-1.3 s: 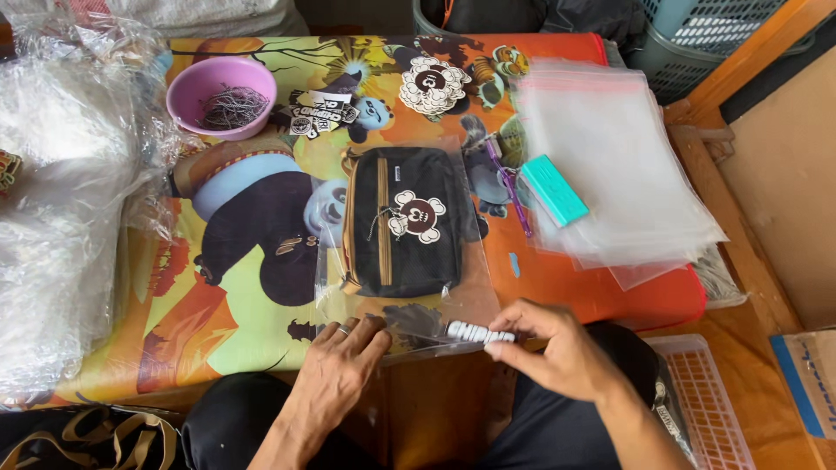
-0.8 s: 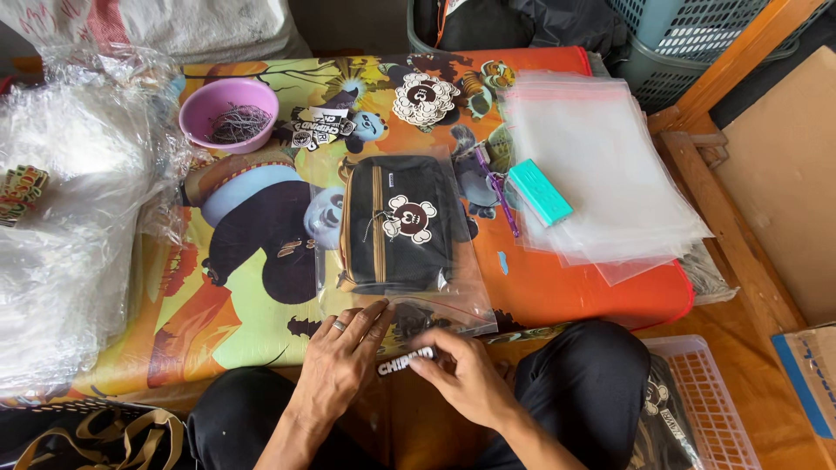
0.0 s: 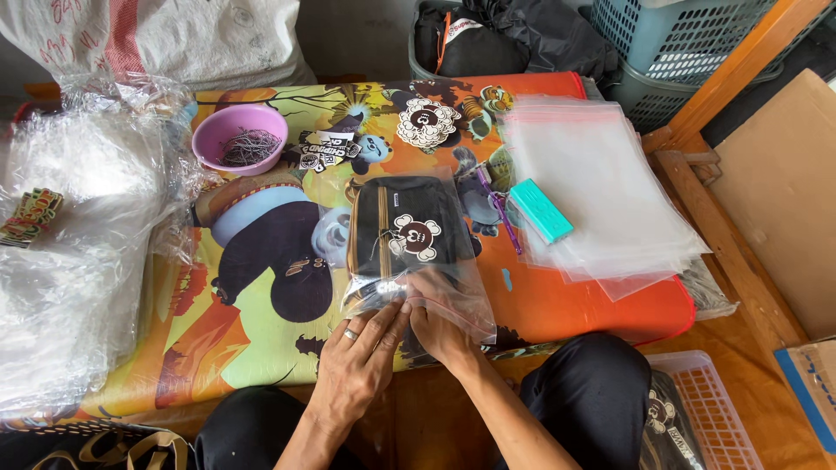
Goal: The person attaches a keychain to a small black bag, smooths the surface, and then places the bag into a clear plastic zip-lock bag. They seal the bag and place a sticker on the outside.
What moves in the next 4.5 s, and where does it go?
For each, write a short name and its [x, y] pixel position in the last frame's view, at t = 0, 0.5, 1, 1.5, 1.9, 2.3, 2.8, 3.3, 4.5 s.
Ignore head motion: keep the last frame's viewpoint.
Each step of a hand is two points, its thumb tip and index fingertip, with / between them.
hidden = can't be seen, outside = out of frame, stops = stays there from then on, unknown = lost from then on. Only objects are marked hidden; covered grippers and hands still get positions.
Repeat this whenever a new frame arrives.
white CHIPIND logo sticker: [396, 292] [380, 255] [372, 241] stops
left hand: [384, 329]/[408, 305] [395, 334]/[414, 309] [393, 336]/[410, 311] [383, 345]/[406, 317] [349, 385]/[361, 371] [340, 382]/[352, 368] [406, 371]/[424, 344] [440, 355]/[447, 346] [454, 347]/[458, 346]
right hand: [414, 286]/[400, 288] [386, 252]/[394, 235] [366, 276]/[368, 248] [373, 310]/[359, 272] [452, 387]/[448, 341] [500, 349]/[492, 346] [499, 342]/[496, 344] [503, 337]/[503, 341] [498, 335]/[496, 342]

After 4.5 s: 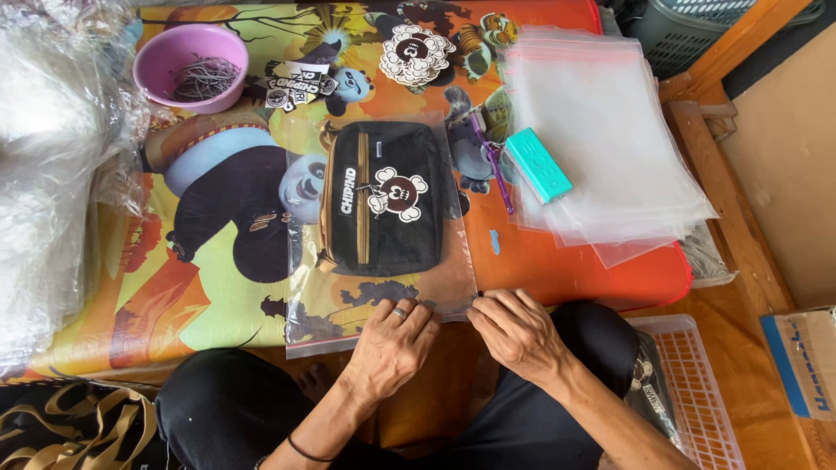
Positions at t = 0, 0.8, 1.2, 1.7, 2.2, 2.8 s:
clear plastic zip-lock bag: [380, 235] [381, 212] [380, 218] stops
left hand: [428, 319]/[433, 317] [383, 260]/[384, 256] [373, 314]/[378, 312] [372, 310]/[376, 314] [302, 326]/[314, 317] [354, 322]/[361, 313]
right hand: [477, 307]/[474, 314] [476, 277]/[473, 284] [470, 295]/[477, 308] [437, 296]/[444, 312] [440, 297]/[444, 305] [404, 309]/[406, 314]

